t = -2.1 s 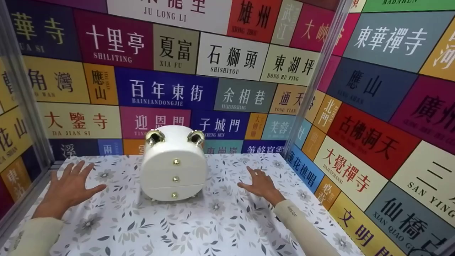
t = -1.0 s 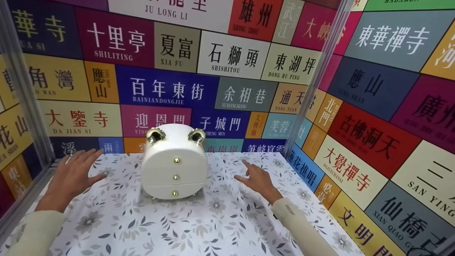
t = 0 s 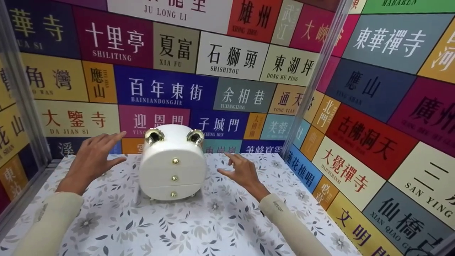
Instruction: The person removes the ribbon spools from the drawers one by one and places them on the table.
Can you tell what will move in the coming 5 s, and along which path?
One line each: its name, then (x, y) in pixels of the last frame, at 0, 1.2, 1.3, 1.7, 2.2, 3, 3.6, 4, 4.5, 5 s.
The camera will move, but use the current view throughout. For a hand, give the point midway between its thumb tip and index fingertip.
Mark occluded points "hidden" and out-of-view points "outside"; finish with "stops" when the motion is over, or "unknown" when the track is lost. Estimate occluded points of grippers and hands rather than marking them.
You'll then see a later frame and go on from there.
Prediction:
white arch-fronted drawer with gold knob: (174, 160) (174, 160) (174, 160) (174, 160) (174, 160) (173, 160) (173, 163) (173, 165) (173, 169) (174, 173)
left hand: (130, 143) (158, 134) stops
right hand: (225, 158) (192, 159) (189, 159) (184, 161) (181, 160) (180, 159) (180, 163) (181, 169) (181, 176) (183, 182)

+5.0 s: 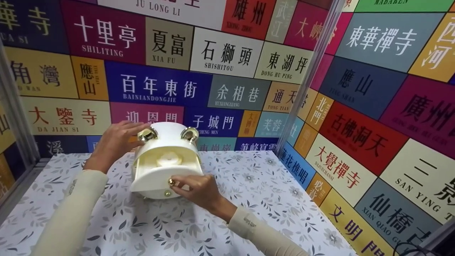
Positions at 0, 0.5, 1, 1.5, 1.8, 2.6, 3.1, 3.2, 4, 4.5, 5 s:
cream ribbon spool: (169, 160) (169, 160) (169, 160) (169, 160) (169, 160) (169, 160) (168, 163) (168, 164) (169, 163) (175, 159) (197, 155)
right hand: (177, 180) (178, 187) (178, 188) (178, 188) (181, 171) (179, 154) (175, 159) (176, 159) (176, 160) (181, 156) (202, 153)

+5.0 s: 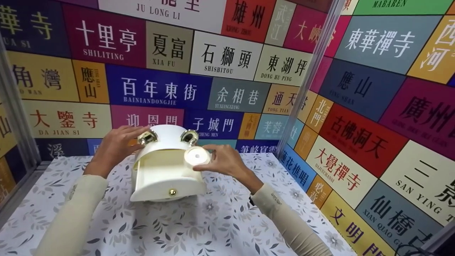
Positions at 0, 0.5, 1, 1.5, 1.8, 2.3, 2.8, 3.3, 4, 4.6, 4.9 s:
cream ribbon spool: (197, 157) (219, 165) (230, 183) (232, 193) (234, 195) stops
right hand: (202, 156) (224, 162) (234, 180) (237, 190) (240, 192) (241, 191) (236, 174) (218, 167) (196, 177) (180, 190) (179, 191)

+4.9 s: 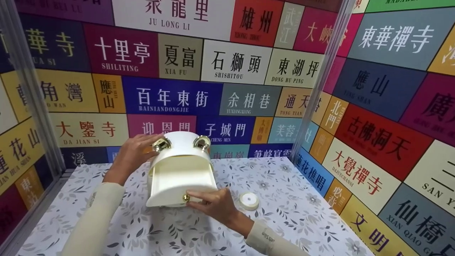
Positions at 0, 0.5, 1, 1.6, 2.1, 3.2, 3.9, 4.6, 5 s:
white arch-fronted drawer with gold knob: (181, 183) (182, 182) (182, 176) (182, 169) stops
right hand: (193, 196) (192, 192) (192, 182) (191, 172) (190, 167) (192, 171) (187, 182) (186, 184) (188, 190)

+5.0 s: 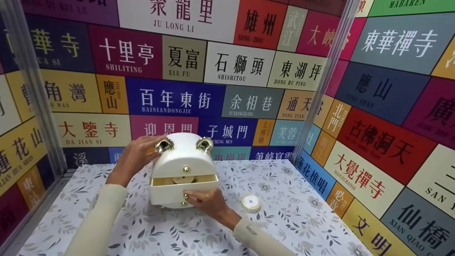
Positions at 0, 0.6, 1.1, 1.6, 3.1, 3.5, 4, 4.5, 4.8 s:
white rectangular drawer with gold knob: (185, 190) (185, 196) (185, 200) stops
green ribbon spool: (183, 181) (183, 181) (183, 181) (183, 181) (183, 181) (183, 181) (183, 181) (185, 195) (185, 193)
right hand: (190, 192) (192, 204) (193, 211) (192, 213) (192, 214) (193, 200) (191, 189) (194, 197) (193, 195)

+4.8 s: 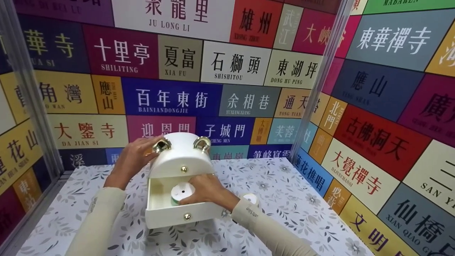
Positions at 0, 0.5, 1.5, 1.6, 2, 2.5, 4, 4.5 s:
green ribbon spool: (183, 193) (186, 190) (245, 180) (254, 189) (268, 205) (267, 209) stops
right hand: (191, 195) (195, 192) (252, 180) (258, 186) (272, 202) (272, 206) (249, 179) (231, 179)

